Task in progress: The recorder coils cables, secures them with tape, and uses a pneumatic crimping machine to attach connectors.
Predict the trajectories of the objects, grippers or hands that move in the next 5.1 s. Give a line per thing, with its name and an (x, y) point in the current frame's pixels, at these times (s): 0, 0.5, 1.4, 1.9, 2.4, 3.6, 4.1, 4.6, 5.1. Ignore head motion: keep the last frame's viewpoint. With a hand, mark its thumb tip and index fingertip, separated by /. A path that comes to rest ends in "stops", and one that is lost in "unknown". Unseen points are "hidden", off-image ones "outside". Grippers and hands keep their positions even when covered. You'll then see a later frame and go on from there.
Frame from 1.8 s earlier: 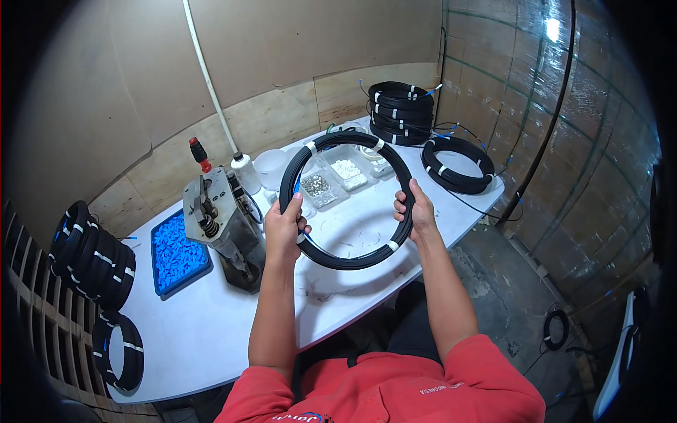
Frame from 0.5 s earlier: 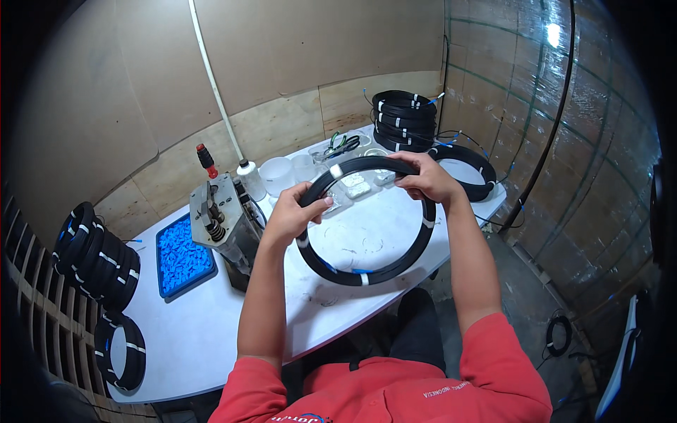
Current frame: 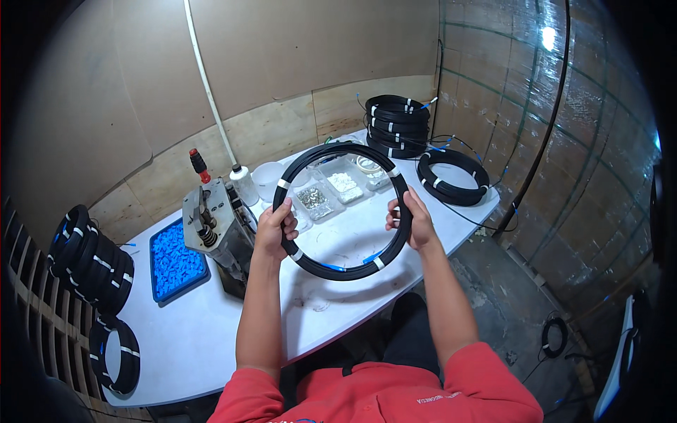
black cable coil with white tape and blue connectors: (343, 211) (345, 218) (350, 217) (352, 222) (343, 206) (340, 209) (339, 209) (343, 210) (353, 236)
left hand: (290, 199)/(287, 211) (290, 207)/(293, 217) (298, 213)/(299, 218) (306, 216)/(301, 206) (287, 207)/(285, 216) (282, 208)/(282, 219) (282, 207)/(281, 217) (282, 209)/(287, 217) (312, 221)/(306, 222)
right hand: (405, 191)/(393, 185) (396, 199)/(395, 190) (397, 199)/(397, 174) (374, 190)/(365, 163) (404, 192)/(399, 189) (404, 199)/(397, 189) (394, 206)/(398, 190) (400, 196)/(400, 181) (386, 196)/(376, 176)

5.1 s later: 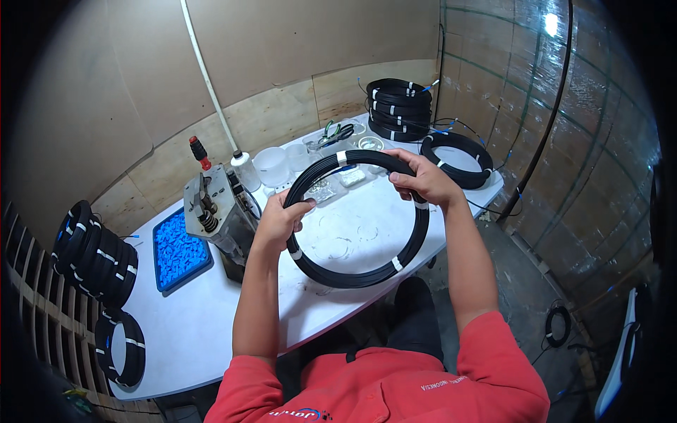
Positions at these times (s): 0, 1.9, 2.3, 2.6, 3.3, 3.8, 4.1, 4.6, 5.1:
black cable coil with white tape and blue connectors: (355, 218) (352, 184) (355, 184) (354, 183) (350, 195) (347, 188) (357, 170) (358, 169) (353, 187)
left hand: (314, 204)/(308, 205) (313, 213)/(294, 176) (324, 218)/(301, 182) (321, 215)/(300, 182) (301, 197)/(301, 196) (297, 193)/(294, 185) (301, 192)/(298, 179) (312, 191)/(311, 197) (303, 193)/(298, 200)
right hand: (388, 178)/(378, 157) (414, 169)/(405, 176) (419, 171)/(409, 178) (420, 172)/(409, 177) (405, 183)/(404, 191) (400, 187)/(400, 192) (409, 187)/(412, 188) (415, 183)/(412, 174) (405, 182)/(405, 177)

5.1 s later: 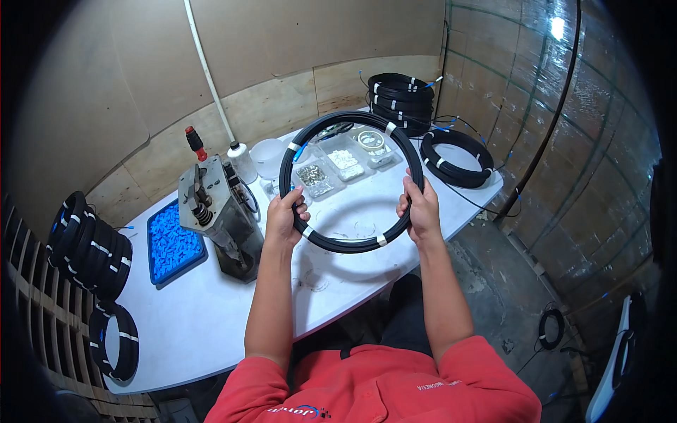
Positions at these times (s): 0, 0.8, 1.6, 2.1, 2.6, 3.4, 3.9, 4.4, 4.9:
black cable coil with white tape and blue connectors: (351, 182) (344, 195) (351, 188) (355, 173) (350, 198) (347, 199) (348, 200) (351, 177) (292, 210)
left hand: (300, 187)/(294, 194) (299, 196)/(291, 193) (300, 184)/(295, 169) (307, 188)/(298, 186) (294, 194)/(296, 192) (286, 185)/(289, 188) (286, 183)/(293, 184) (283, 178)/(284, 166) (226, 228)/(232, 234)
right hand: (404, 179)/(404, 173) (398, 194)/(395, 196) (402, 202)/(407, 203) (409, 201)/(398, 200) (417, 183)/(404, 184) (406, 190)/(400, 193) (397, 197)/(401, 197) (404, 195)/(406, 194) (358, 191)/(361, 198)

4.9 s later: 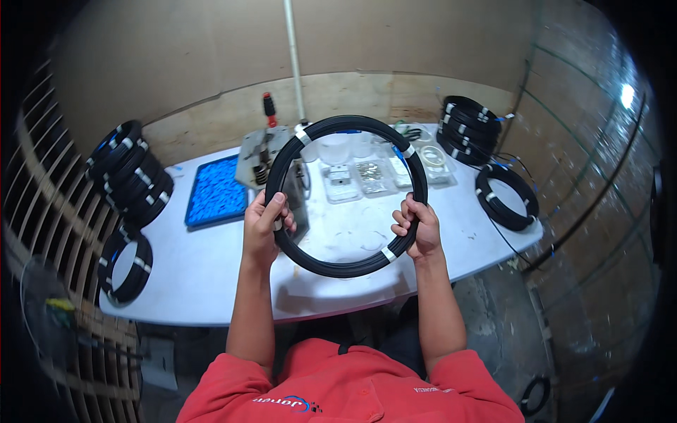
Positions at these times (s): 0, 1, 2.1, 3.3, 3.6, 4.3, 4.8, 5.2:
black cable coil with white tape and blue connectors: (346, 196) (177, 266) (160, 266) (166, 260) (150, 237) (162, 282) (162, 270) (143, 260)
left hand: (280, 192)/(283, 200) (135, 321)/(134, 316) (120, 306)/(113, 301) (102, 299)/(122, 281) (137, 297)/(128, 287) (119, 301)/(117, 288) (93, 299)/(100, 274) (122, 313)/(116, 305)
right hand: (411, 198)/(411, 205) (234, 228)/(234, 217) (204, 203)/(207, 180) (214, 226)/(214, 214) (215, 245)/(213, 235) (196, 241)/(204, 236) (214, 228)/(220, 239) (211, 232)/(203, 237)

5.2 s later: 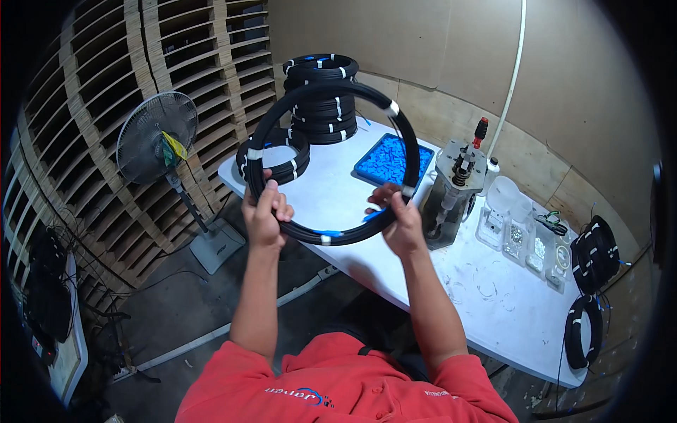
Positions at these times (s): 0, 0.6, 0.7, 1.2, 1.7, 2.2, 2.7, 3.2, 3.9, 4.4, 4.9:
black cable coil with white tape and blue connectors: (333, 163) (343, 188) (345, 166) (342, 186) (307, 182) (280, 159) stops
left hand: (274, 183)/(272, 174) (253, 161)/(281, 172) (254, 164)/(283, 179) (273, 173)/(287, 184) (258, 178)/(260, 181) (245, 165)/(237, 153) (245, 156)/(238, 147) stops
right hand: (405, 187)/(393, 186) (437, 168)/(411, 157) (426, 173)/(409, 165) (413, 174)/(398, 181) (361, 174)/(369, 158) (313, 149)/(324, 137) (309, 141)/(314, 132) stops

